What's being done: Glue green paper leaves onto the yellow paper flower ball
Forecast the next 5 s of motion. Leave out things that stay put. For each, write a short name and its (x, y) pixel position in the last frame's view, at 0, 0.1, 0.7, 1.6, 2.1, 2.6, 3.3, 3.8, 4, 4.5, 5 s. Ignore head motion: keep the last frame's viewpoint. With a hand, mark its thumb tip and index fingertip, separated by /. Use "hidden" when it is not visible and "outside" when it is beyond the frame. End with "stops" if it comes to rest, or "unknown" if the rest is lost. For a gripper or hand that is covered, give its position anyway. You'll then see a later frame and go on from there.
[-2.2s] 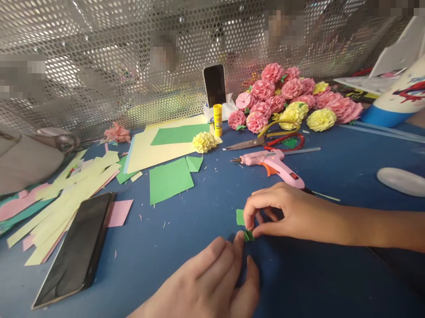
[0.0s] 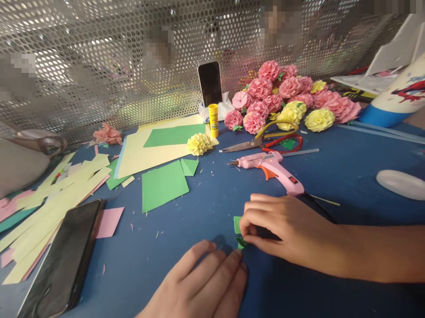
small folded green paper leaf: (241, 242) (241, 243) (241, 244) (243, 241) (244, 244) (244, 243) (245, 241) (248, 242) (249, 246) (243, 245) (240, 245)
left hand: (236, 287)/(245, 269) (235, 284)/(244, 269) (236, 290)/(246, 271) (231, 272)/(246, 252) (229, 278)/(241, 255) (231, 269)/(242, 252) (229, 269)/(245, 250) (236, 281)/(248, 259) (235, 273)/(247, 253) (233, 277)/(245, 258) (232, 263)/(242, 252)
right hand: (245, 234)/(249, 238) (247, 235)/(251, 239) (246, 239)/(255, 244) (258, 246)/(274, 253) (257, 246)/(275, 247) (258, 243)/(268, 245) (267, 253)/(286, 262) (257, 248)/(269, 245) (255, 246)/(261, 243) (252, 247)/(248, 248) (255, 240)/(253, 249)

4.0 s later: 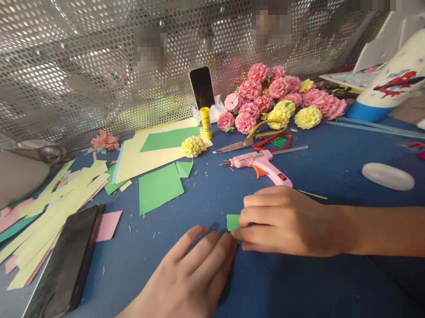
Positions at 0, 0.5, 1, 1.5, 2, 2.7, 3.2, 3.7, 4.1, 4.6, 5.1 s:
left hand: (226, 267)/(237, 248) (223, 270)/(236, 253) (223, 257)/(233, 247) (221, 258)/(230, 251) (222, 258)/(235, 249) (223, 262)/(235, 256) (223, 258)/(233, 250) (221, 261)/(234, 245) (221, 261)/(233, 244) (222, 265)/(232, 249) (221, 267)/(231, 252)
right hand: (242, 240)/(250, 238) (240, 241)/(238, 243) (243, 234)/(243, 244) (245, 246)/(254, 247) (238, 237)/(245, 237) (240, 238)/(243, 239) (239, 236)/(237, 238) (238, 232)/(242, 238) (239, 224)/(237, 232) (243, 241)/(242, 241) (244, 244)/(244, 249)

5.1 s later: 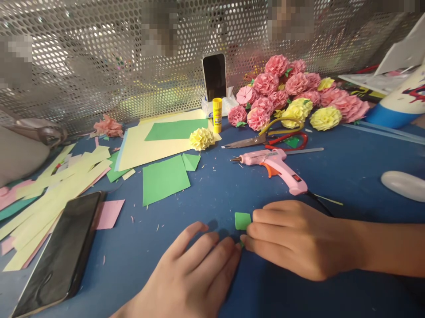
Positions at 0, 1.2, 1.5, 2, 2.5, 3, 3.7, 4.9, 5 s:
small folded green paper leaf: (242, 245) (250, 238) (245, 239) (248, 243) (253, 250) (252, 254) (251, 251) (249, 246) (252, 246)
left hand: (231, 267)/(241, 252) (236, 268)/(248, 244) (240, 267)/(246, 247) (244, 246)/(247, 247) (251, 250)/(245, 251) (245, 255)/(242, 254) (245, 247)/(238, 250) (242, 242)/(236, 239) (246, 247)/(239, 244)
right hand: (259, 246)/(255, 250) (263, 236)/(266, 243) (267, 255)/(274, 261) (251, 241)/(260, 245) (254, 245)/(251, 247) (247, 244)/(247, 250) (253, 244)/(251, 257) (255, 254)/(246, 242) (255, 252)/(249, 241)

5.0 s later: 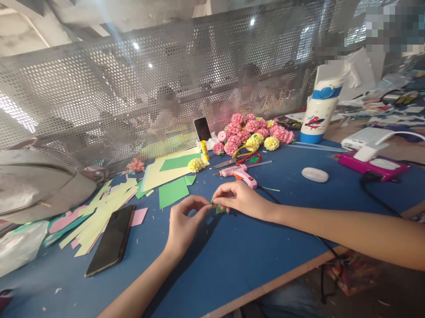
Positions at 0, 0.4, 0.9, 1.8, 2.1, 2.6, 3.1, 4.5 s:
small folded green paper leaf: (214, 205) (212, 204) (212, 203) (214, 211) (213, 212) (215, 205) (220, 187) (209, 191)
yellow paper flower ball: (195, 165) (195, 165) (195, 165) (195, 165) (195, 165) (195, 165) (198, 164) (212, 205)
left hand: (211, 205)/(210, 207) (213, 205)/(210, 208) (211, 204)/(210, 206) (213, 210)/(210, 213) (213, 211)/(210, 212) (215, 204)/(216, 200) (198, 150)/(195, 147) (223, 213)/(211, 193)
right hand: (212, 202)/(214, 204) (213, 204)/(214, 206) (213, 205)/(214, 206) (218, 213)/(217, 215) (217, 212)/(215, 216) (213, 205)/(218, 206) (219, 182)/(223, 189) (211, 190)/(211, 191)

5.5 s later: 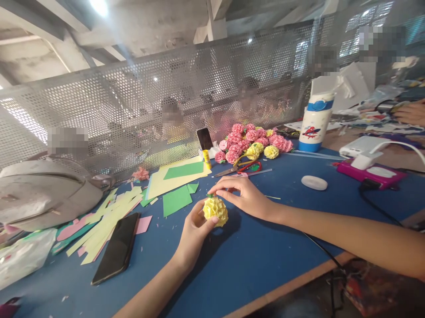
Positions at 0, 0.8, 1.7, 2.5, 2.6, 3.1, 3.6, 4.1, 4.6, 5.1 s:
small folded green paper leaf: (211, 195) (213, 200) hidden (213, 201) (215, 197) (216, 196) stops
yellow paper flower ball: (215, 211) (218, 215) (196, 204) (215, 221) (214, 219) (216, 213) (227, 215) (215, 215) stops
left hand: (219, 215)/(216, 202) (223, 220)/(221, 206) (195, 200)/(202, 197) (219, 224)/(218, 209) (218, 224)/(216, 207) (216, 227)/(211, 201) (231, 229)/(225, 205) (214, 220)/(212, 208) (215, 219)/(213, 205) (212, 213)/(211, 205)
right hand: (217, 192)/(208, 194) (217, 198)/(211, 202) (221, 195)/(208, 190) (216, 200)/(219, 203) (218, 196)/(220, 199) (219, 195)/(221, 197) stops

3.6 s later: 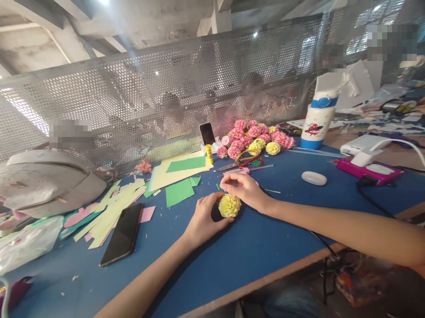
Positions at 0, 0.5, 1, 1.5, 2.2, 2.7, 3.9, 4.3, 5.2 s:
small folded green paper leaf: (218, 186) (221, 182) (220, 184) (220, 184) (219, 184) (219, 186) (219, 199) stops
yellow paper flower ball: (229, 206) (218, 205) (217, 205) (218, 204) (217, 206) stops
left hand: (232, 219)/(227, 197) (216, 210)/(214, 199) (217, 209)/(215, 196) (215, 203)/(214, 196) (218, 210)/(218, 193) (221, 215)/(218, 197) stops
right hand: (221, 185)/(224, 188) (222, 181)/(225, 184) (221, 183)/(225, 187) (221, 182)/(225, 187) (222, 183)/(225, 187) (221, 185)/(224, 188) (221, 197)/(225, 201) (222, 199)/(227, 202) (218, 193)/(219, 196)

